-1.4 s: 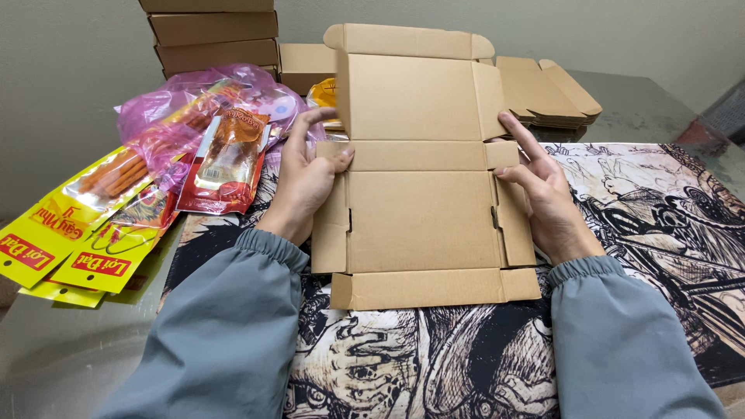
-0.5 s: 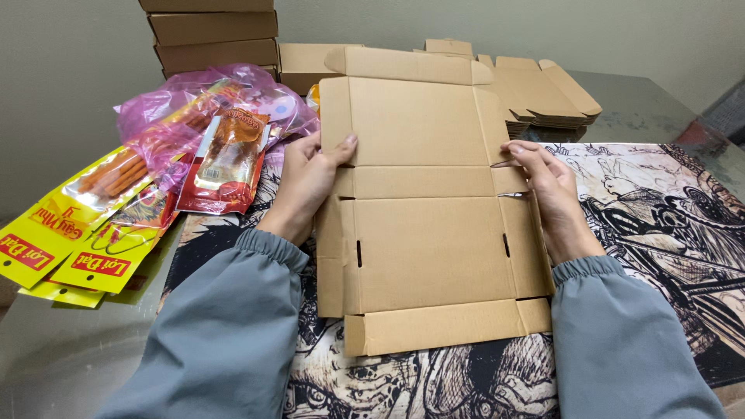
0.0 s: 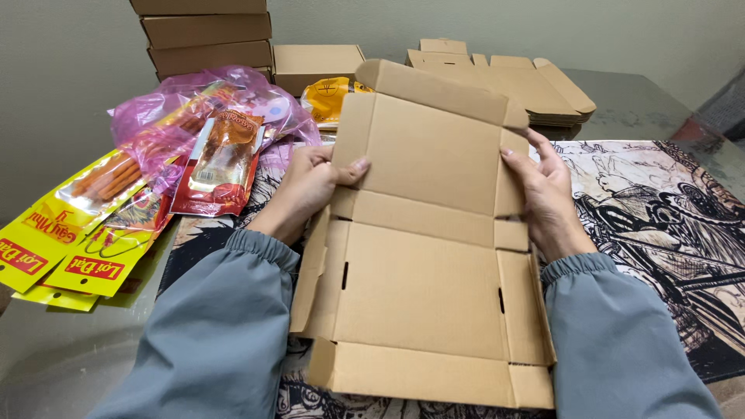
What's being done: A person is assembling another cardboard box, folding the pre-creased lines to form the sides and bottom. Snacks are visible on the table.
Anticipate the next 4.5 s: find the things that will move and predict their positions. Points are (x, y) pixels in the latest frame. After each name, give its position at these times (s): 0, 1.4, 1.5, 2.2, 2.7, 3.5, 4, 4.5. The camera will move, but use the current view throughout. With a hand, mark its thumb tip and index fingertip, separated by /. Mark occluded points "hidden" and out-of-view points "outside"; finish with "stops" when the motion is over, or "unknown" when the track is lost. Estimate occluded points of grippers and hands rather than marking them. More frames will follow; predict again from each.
brown cardboard mailer box: (426, 233) (423, 254) (423, 254) (421, 260) (419, 242) (416, 195) (450, 220) (437, 200)
left hand: (372, 166)/(367, 170) (353, 154)/(343, 113) (351, 154)/(345, 115) (366, 153)/(353, 115) (326, 140)/(309, 106) (343, 145)/(328, 112) (400, 191)/(420, 178) (393, 167)/(399, 192)
right hand: (501, 149)/(513, 126) (491, 158)/(498, 117) (492, 158)/(500, 117) (486, 160)/(487, 126) (534, 135)/(519, 120) (427, 198)/(421, 174) (429, 200)/(430, 181) (430, 201)/(429, 171)

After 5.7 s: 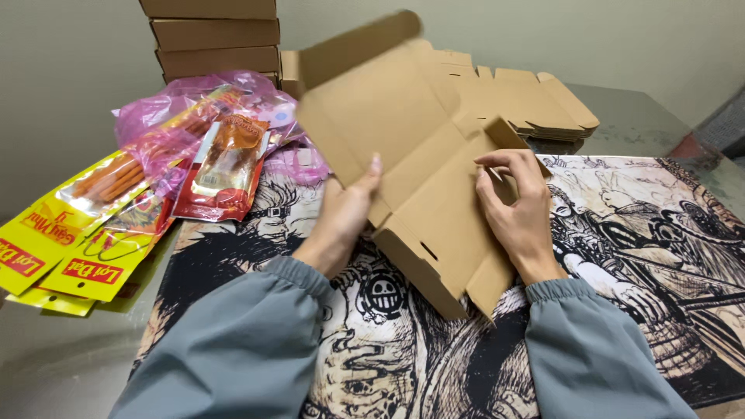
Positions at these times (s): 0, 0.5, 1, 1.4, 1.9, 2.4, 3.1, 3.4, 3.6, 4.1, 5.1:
brown cardboard mailer box: (419, 169) (368, 126) (377, 131) (361, 112) (425, 132) (449, 139) (449, 140) (450, 141) (471, 156) (471, 149) (368, 108)
left hand: (380, 158)/(368, 166) (346, 129)/(348, 155) (346, 137)/(345, 155) (333, 125)/(345, 144) (384, 148)/(372, 105) (408, 215)/(412, 131) (411, 226)/(420, 136) (423, 223)/(427, 139) (437, 234)/(437, 149) (423, 189)/(413, 129) (348, 120)/(347, 145)
right hand: (482, 172)/(479, 159) (473, 172)/(489, 143) (463, 177)/(475, 147) (478, 163)/(488, 151) (492, 167)/(488, 128) (526, 150)/(492, 142) (502, 158)/(491, 138) (502, 159)/(490, 144) (529, 147)/(513, 140) (521, 163)/(525, 147) (484, 186)/(488, 138)

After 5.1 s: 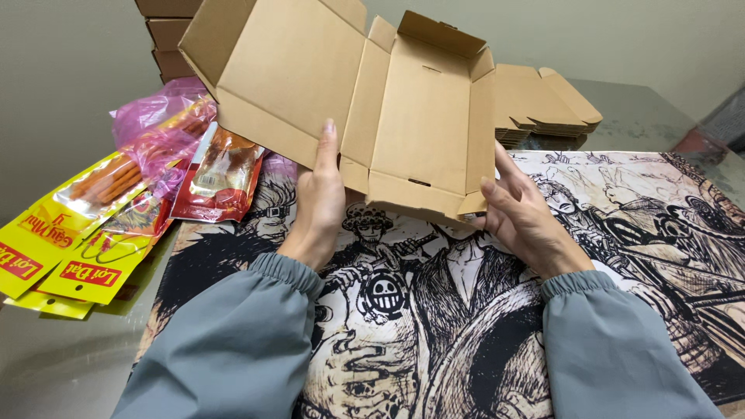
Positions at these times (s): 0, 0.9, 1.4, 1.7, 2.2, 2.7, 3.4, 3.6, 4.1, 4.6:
brown cardboard mailer box: (363, 105) (384, 106) (384, 104) (378, 105) (372, 101) (378, 103) (410, 105) (405, 106) (412, 90) (447, 81)
left hand: (342, 117)/(343, 143) (394, 185)/(368, 169) (392, 164)/(376, 171) (396, 164)/(377, 179) (379, 168)/(367, 166) (387, 169)/(389, 166) (411, 186)/(409, 186) (405, 181)/(409, 189) (387, 151)/(397, 166) (410, 166)/(381, 114)
right hand: (483, 184)/(487, 134) (484, 166)/(493, 125) (486, 164)/(494, 127) (479, 168)/(489, 126) (472, 173)/(484, 126) (475, 173)/(486, 128) (479, 168)/(490, 128) (484, 167)/(491, 131) (490, 151)/(472, 130) (437, 169)/(449, 149)

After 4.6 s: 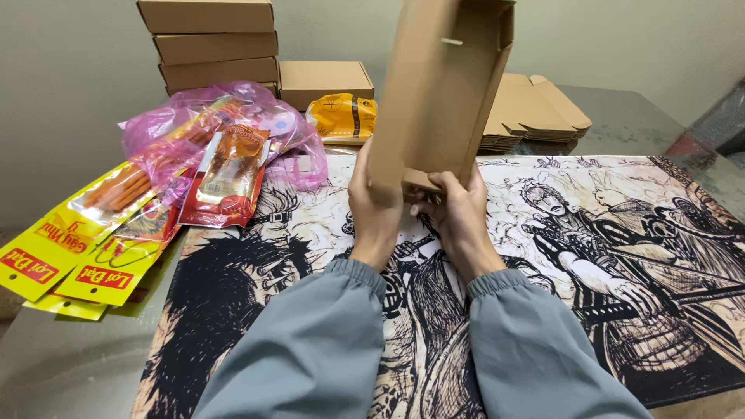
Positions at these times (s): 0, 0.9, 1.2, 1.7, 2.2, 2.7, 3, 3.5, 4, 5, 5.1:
brown cardboard mailer box: (440, 93) (394, 106) (420, 94) (441, 100) (452, 126) (434, 109) (427, 133) (461, 114) (462, 117) (471, 112) (475, 110)
left hand: (406, 172)/(378, 124) (387, 176)/(380, 188) (387, 155)/(392, 165) (376, 150)/(359, 129) (368, 135)/(369, 150) (343, 137)/(351, 155) (325, 155)/(330, 154) (324, 99)/(359, 114) (401, 142)/(398, 142) (397, 157)/(402, 147) (402, 152)/(398, 144)
right hand: (432, 175)/(443, 156) (390, 200)/(401, 184) (401, 189)/(409, 178) (400, 179)/(406, 168) (461, 160)/(451, 152) (516, 140)/(487, 155) (498, 163)/(470, 171) (481, 154)/(460, 151) (455, 155)/(470, 154) (504, 144)/(463, 132) (511, 141)/(468, 126)

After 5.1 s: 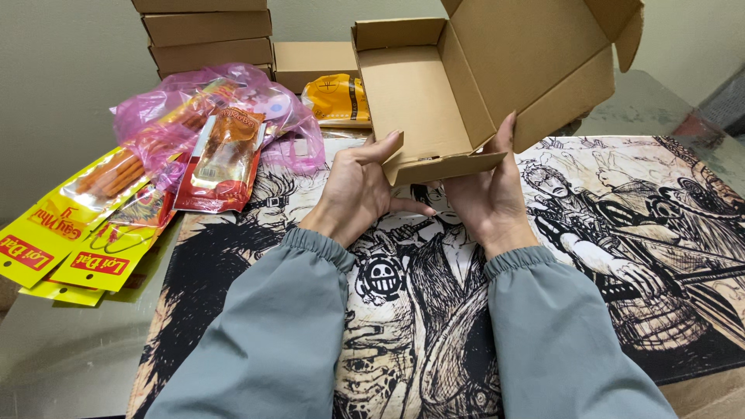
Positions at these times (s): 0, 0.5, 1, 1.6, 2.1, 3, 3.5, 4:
brown cardboard mailer box: (475, 88) (477, 85) (468, 79) (484, 82) (529, 105) (550, 106) (556, 124) (555, 105)
left hand: (399, 133)/(395, 126) (405, 151)/(410, 119) (396, 157)/(403, 122) (411, 126)/(430, 125) (456, 206)/(441, 181) (441, 194)/(430, 185) (443, 196)/(431, 184) (444, 189)/(427, 178)
right hand: (513, 120)/(468, 106) (513, 125)/(472, 109) (512, 124)/(456, 111) (468, 128)/(455, 126) (438, 153)/(447, 145) (432, 158)/(442, 147) (450, 144)/(459, 149) (447, 141)/(458, 143)

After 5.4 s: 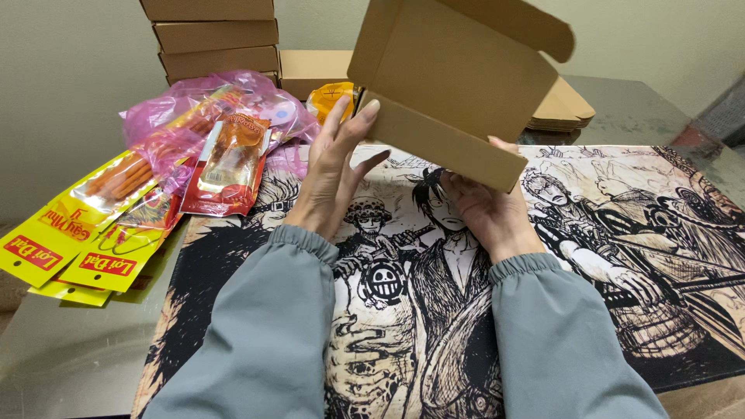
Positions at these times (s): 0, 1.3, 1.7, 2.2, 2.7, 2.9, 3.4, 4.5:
brown cardboard mailer box: (454, 93) (427, 149) (416, 152) (408, 151) (406, 159) (409, 162) (409, 176) (323, 164)
left hand: (375, 114)/(345, 96) (381, 108)/(356, 119) (370, 110)/(348, 104) (356, 105)/(334, 100) (350, 106)/(334, 97) (353, 107)/(350, 115) (344, 106)/(350, 132) (298, 170)/(296, 150)
right hand: (494, 138)/(468, 147) (508, 128)/(479, 148) (493, 123)/(479, 115) (471, 129)/(479, 112) (461, 136)/(471, 114) (461, 134)/(477, 108) (463, 132)/(472, 119) unknown

